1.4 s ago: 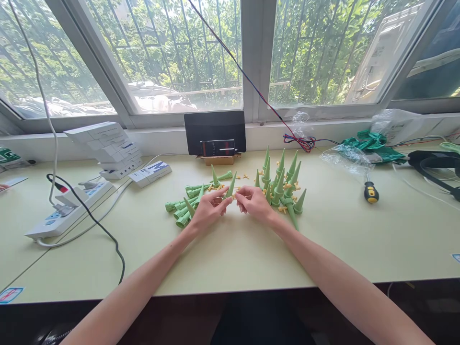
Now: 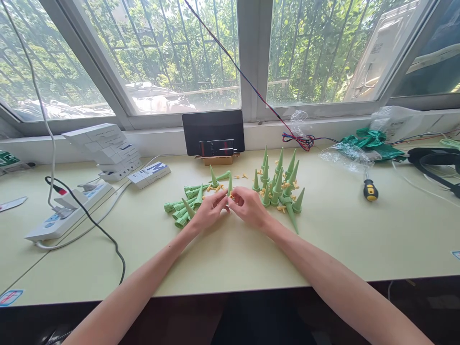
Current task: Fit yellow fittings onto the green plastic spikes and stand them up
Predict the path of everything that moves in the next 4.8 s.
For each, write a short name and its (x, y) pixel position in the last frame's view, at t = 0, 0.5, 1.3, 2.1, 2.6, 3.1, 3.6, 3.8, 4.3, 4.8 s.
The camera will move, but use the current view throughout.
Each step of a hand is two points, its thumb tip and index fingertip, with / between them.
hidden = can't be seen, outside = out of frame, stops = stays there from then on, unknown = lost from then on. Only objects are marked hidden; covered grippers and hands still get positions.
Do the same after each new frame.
green plastic spike: (230, 185) (230, 185) (225, 200) (224, 208) stops
small yellow fitting: (231, 196) (232, 196) (232, 208) stops
left hand: (230, 199)/(238, 196) (230, 198)/(237, 195) (230, 203)/(228, 196) stops
right hand: (231, 201)/(236, 205) (231, 200)/(236, 204) (240, 193)/(238, 195) (243, 193)/(241, 198) (244, 196)/(239, 199) (244, 201)/(239, 203) (242, 201)/(241, 205) (238, 197)/(239, 202) (234, 192)/(235, 201) (234, 190)/(234, 199)

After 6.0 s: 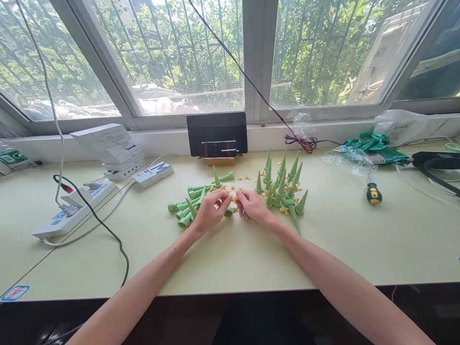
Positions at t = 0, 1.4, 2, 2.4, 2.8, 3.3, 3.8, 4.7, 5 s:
green plastic spike: (228, 211) (228, 211) (228, 211) (228, 211) (228, 211) (228, 211) (228, 203) (223, 183) (222, 183)
small yellow fitting: (234, 210) (234, 210) (234, 210) (234, 210) (234, 210) (234, 210) (236, 210) (228, 191) (228, 191)
left hand: (232, 198)/(231, 204) (228, 194)/(229, 200) (230, 195)/(230, 201) (229, 194)/(228, 199) (233, 202)/(229, 203) (234, 204)/(231, 202) (233, 205)/(231, 202) (225, 191)/(221, 185) (225, 191)/(221, 185)

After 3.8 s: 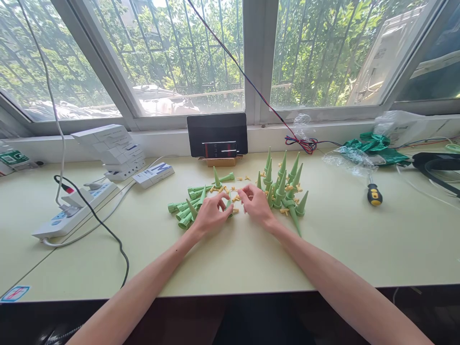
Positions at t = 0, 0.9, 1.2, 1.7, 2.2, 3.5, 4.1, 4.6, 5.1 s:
green plastic spike: (229, 204) (223, 183) (222, 184) (225, 184) (226, 186) stops
small yellow fitting: (236, 211) (228, 192) (228, 192) (230, 194) hidden hidden hidden hidden hidden
left hand: (233, 206)/(231, 202) (225, 192)/(222, 185) (225, 192)/(221, 186) (227, 193)/(225, 188) (228, 193)/(228, 191) stops
right hand: (238, 189)/(242, 197) (237, 191)/(241, 195) (236, 192)/(240, 196) (235, 195)/(238, 197) (233, 197)/(237, 198) (235, 192)/(240, 204) (236, 190)/(239, 207) (234, 194)/(238, 204) (233, 196)/(237, 202)

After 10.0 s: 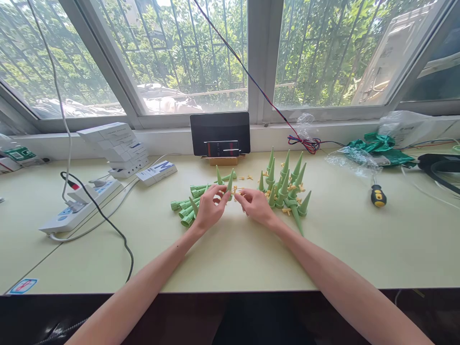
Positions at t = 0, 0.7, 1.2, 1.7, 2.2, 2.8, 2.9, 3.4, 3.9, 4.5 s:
right hand: (235, 194)/(239, 205) (236, 192)/(237, 204) (237, 191)/(237, 196) (237, 193)/(238, 196) (236, 194)/(238, 194) (237, 191)/(237, 198) (238, 191)/(238, 199) (238, 189)/(242, 203) stops

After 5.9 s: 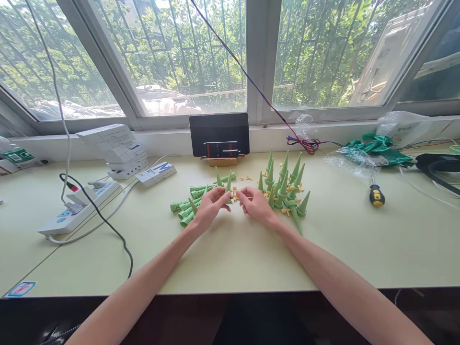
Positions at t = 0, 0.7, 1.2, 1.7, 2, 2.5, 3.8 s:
right hand: (236, 191)/(240, 200) (237, 189)/(241, 208) (238, 188)/(240, 212) (234, 192)/(238, 198) (232, 197)/(237, 201) (235, 194)/(238, 206) (233, 195)/(238, 209)

